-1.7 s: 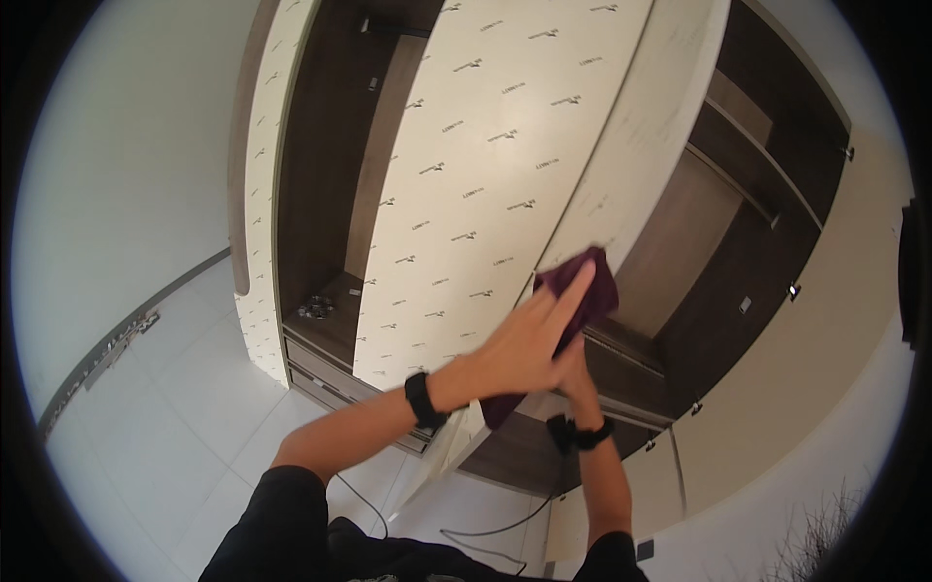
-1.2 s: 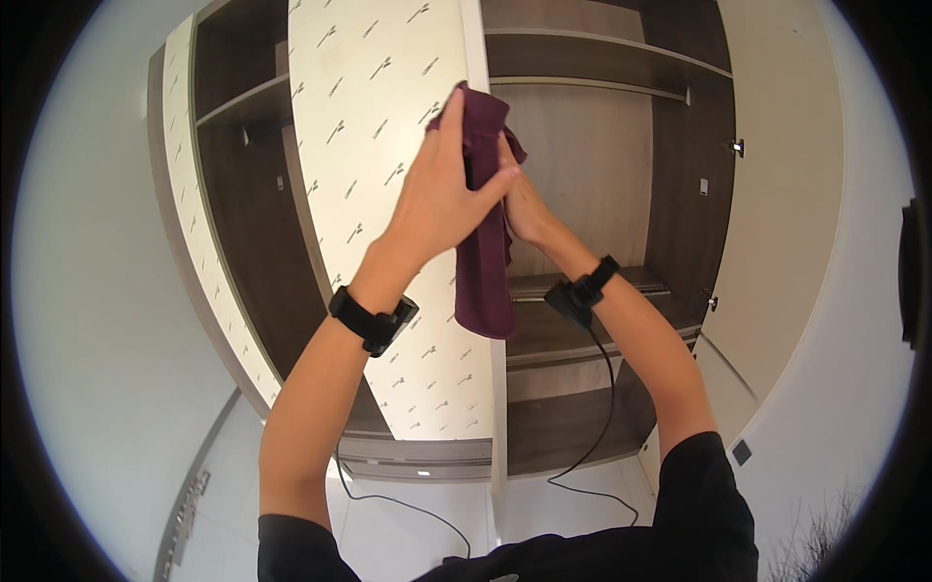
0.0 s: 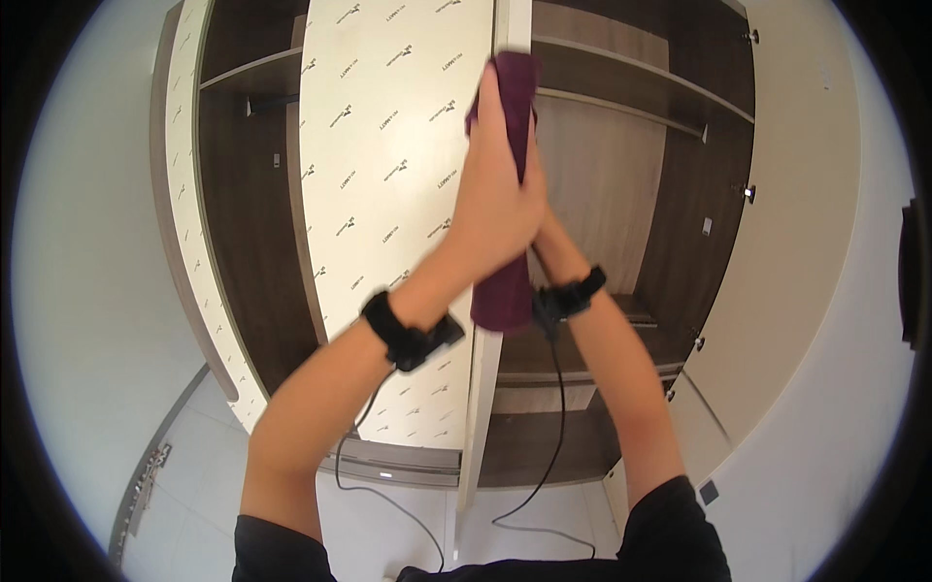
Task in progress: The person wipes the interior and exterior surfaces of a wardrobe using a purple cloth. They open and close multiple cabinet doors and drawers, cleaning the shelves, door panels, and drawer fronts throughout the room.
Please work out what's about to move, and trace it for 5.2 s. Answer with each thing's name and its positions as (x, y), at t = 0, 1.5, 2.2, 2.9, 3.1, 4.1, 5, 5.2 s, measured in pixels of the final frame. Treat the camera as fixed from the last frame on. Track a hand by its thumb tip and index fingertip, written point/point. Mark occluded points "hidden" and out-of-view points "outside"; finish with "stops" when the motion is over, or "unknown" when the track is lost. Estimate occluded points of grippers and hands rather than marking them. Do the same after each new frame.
purple cloth: (508, 182) (455, 470) (449, 550) outside outside (753, 478) (788, 359) (789, 366)
left hand: (526, 152)/(485, 71) (459, 494)/(433, 474) outside/(431, 578) outside outside (733, 460)/(738, 445) (815, 336)/(828, 321) (816, 343)/(829, 326)
right hand: (519, 124)/(509, 93) (459, 455)/(457, 436) (458, 518)/(467, 495) (566, 538)/(561, 531) (613, 529)/(611, 522) (782, 471)/(786, 462) (788, 392)/(806, 386) (786, 397)/(804, 389)

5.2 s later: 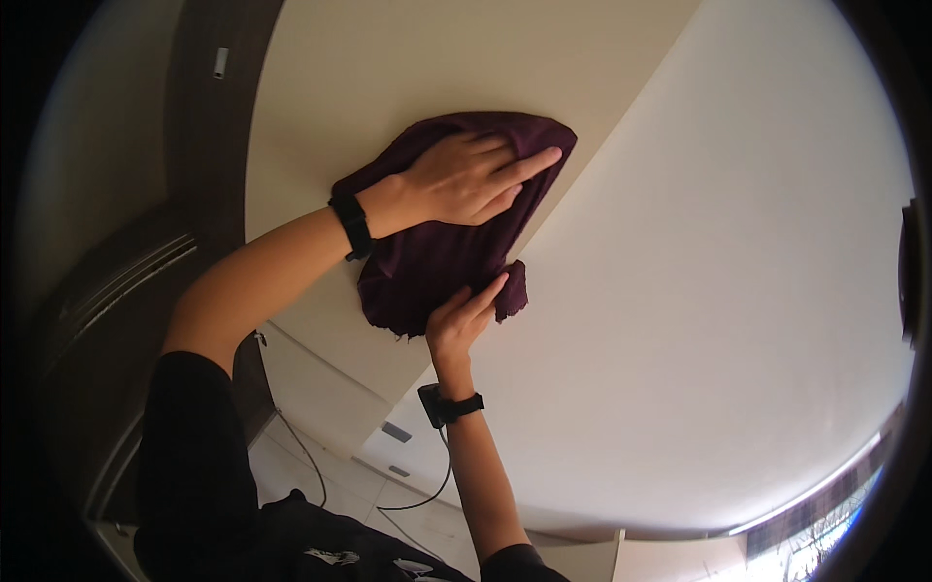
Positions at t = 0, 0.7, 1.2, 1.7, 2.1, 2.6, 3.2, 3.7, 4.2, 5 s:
purple cloth: (444, 244) (497, 224) (522, 146) (410, 75) (324, 153) (291, 213) (443, 152) (392, 207) (379, 283) (318, 225)
left hand: (514, 187)/(558, 153) (567, 130)/(623, 87) outside outside (292, 83)/(279, 38) (268, 159)/(260, 105) outside (441, 60)/outside (383, 225)/(397, 169) (302, 144)/(284, 100)
right hand: (462, 289)/(502, 276) (567, 226)/(616, 199) (649, 61)/(705, 34) outside (334, 86)/(362, 52) (297, 162)/(297, 134) (532, 18)/outside (497, 93)/(526, 22) (421, 252)/(422, 204) (371, 215)/(376, 170)

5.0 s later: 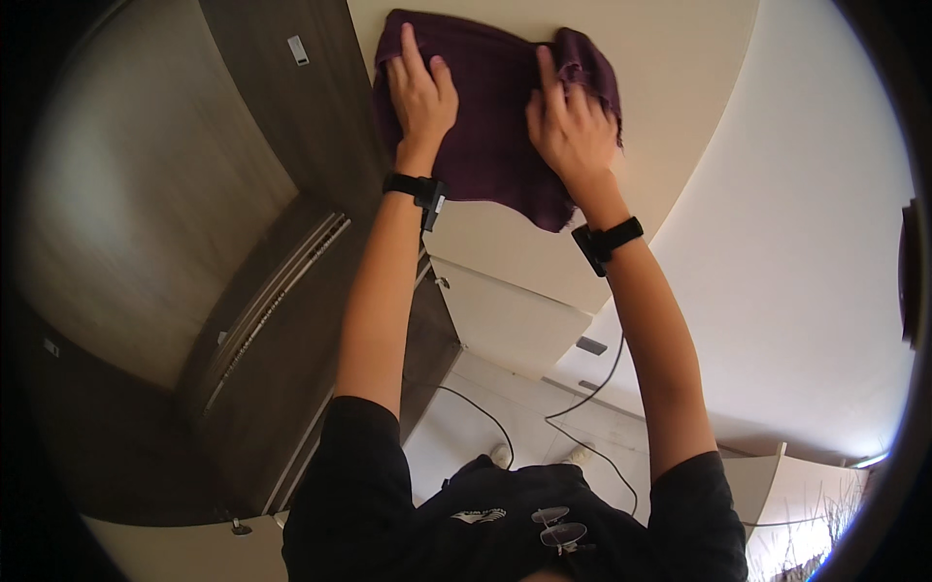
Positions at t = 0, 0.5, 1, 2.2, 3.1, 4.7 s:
purple cloth: (492, 124) (473, 230) (532, 254) (590, 245) (577, 343) (476, 557)
left hand: (444, 64)/(412, 31) (463, 243)/(432, 230) (555, 293)/(545, 273) (588, 257)/(581, 231) (544, 390)/(555, 368) outside
right hand: (540, 101)/(538, 56) (466, 221)/(459, 204) (534, 265)/(533, 251) (605, 244)/(620, 210) (593, 339)/(595, 321) (441, 488)/(419, 493)

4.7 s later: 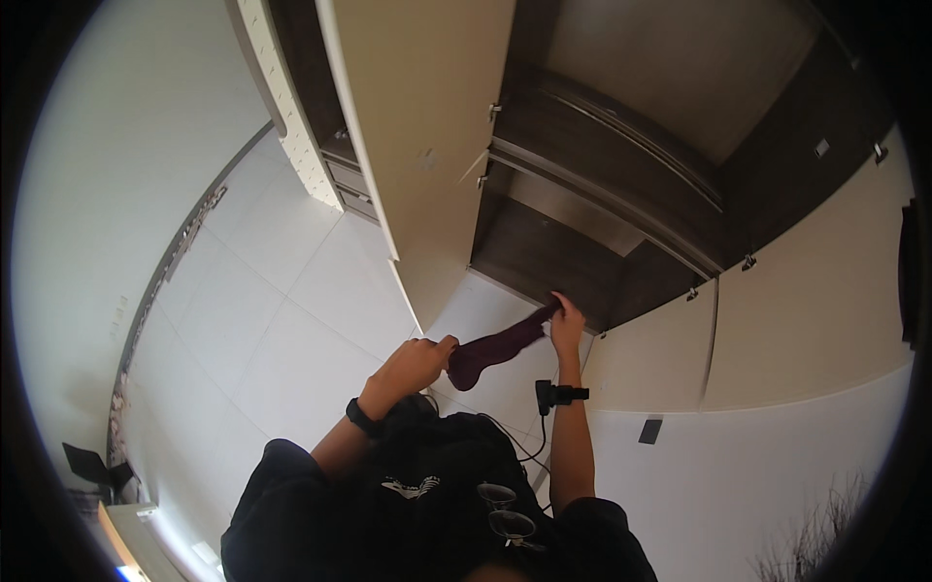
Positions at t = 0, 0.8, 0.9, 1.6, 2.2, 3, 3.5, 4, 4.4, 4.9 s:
purple cloth: (498, 346) (432, 287) (433, 283) (429, 268) (413, 265) (402, 261) (383, 241) (412, 250) (420, 252) (435, 206)
left hand: (447, 358)/(448, 349) (409, 282)/(399, 250) (413, 279)/(402, 248) (402, 285)/(398, 265) (387, 272)/(389, 263) (373, 260)/(366, 253) (355, 204)/(335, 202) (397, 257)/(381, 252) (402, 240)/(396, 225) (425, 198)/(423, 179)
right hand: (560, 310)/(555, 291) (457, 280)/(459, 267) (454, 281)/(456, 267) (443, 258)/(436, 239) (431, 266)/(412, 240) (403, 245)/(398, 237) (389, 216)/(383, 204) (406, 209)/(403, 199) (417, 216)/(416, 205) (447, 159)/(452, 145)

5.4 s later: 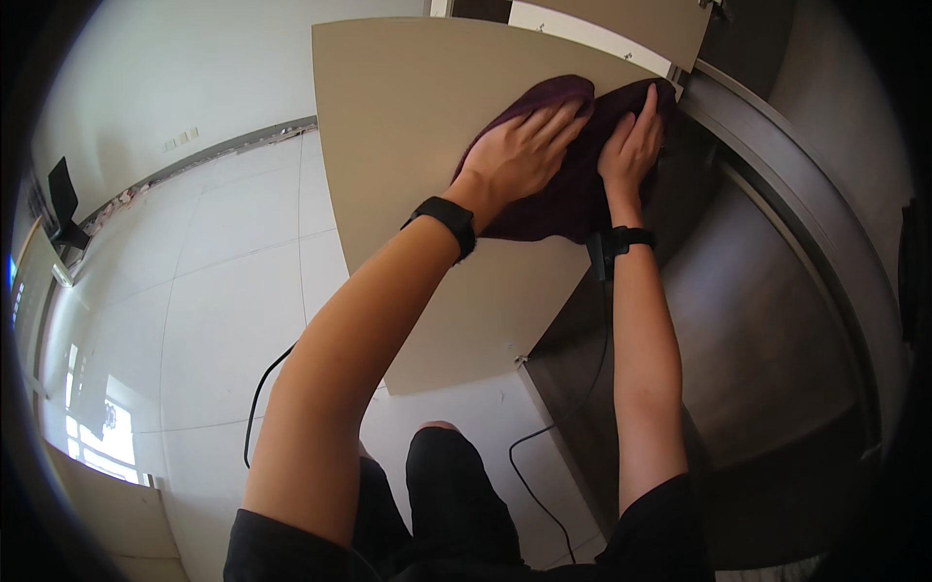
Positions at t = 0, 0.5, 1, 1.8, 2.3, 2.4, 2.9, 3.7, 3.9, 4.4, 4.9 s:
purple cloth: (571, 175) (526, 181) (476, 203) (473, 297) (537, 184) (536, 194) (526, 275) (470, 261) (441, 241) (410, 164) (422, 182)
left hand: (562, 151)/(585, 111) (515, 142)/(550, 97) (442, 186)/(462, 142) (438, 298)/(468, 284) (528, 145)/(565, 102) (526, 158)/(562, 117) (511, 257)/(544, 234) (424, 258)/(454, 232) (389, 244)/(418, 214) (372, 124)/(390, 67) (375, 184)/(379, 139)
right hand: (627, 113)/(649, 87) (600, 136)/(632, 113) (531, 145)/(567, 108) (489, 279)/(491, 253) (601, 158)/(632, 141) (599, 167)/(629, 150) (582, 244)/(610, 228) (518, 220)/(547, 188) (489, 194)/(508, 150) (449, 119)/(439, 63) (449, 116)/(443, 61)

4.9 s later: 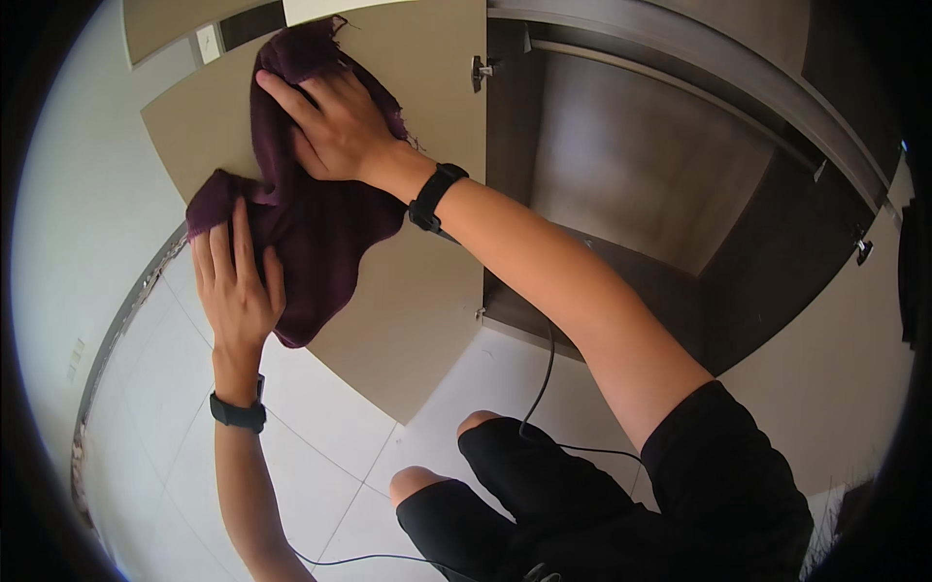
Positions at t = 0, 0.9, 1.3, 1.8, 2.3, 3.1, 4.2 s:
purple cloth: (306, 211) (341, 246) (440, 212) (723, 93) (731, 119) (704, 102) (585, 41)
left hand: (262, 248)/(240, 199) (281, 272)/(258, 239) (333, 264)/(299, 213) (679, 57)/(676, 11) (725, 50)/(720, 24) (701, 31)/(680, 3) outside
right hand: (291, 134)/(262, 80) (346, 185)/(312, 153) (512, 148)/(489, 102) (762, 63)/(778, 47) (776, 69)/(784, 70) (748, 28)/(760, 47) outside

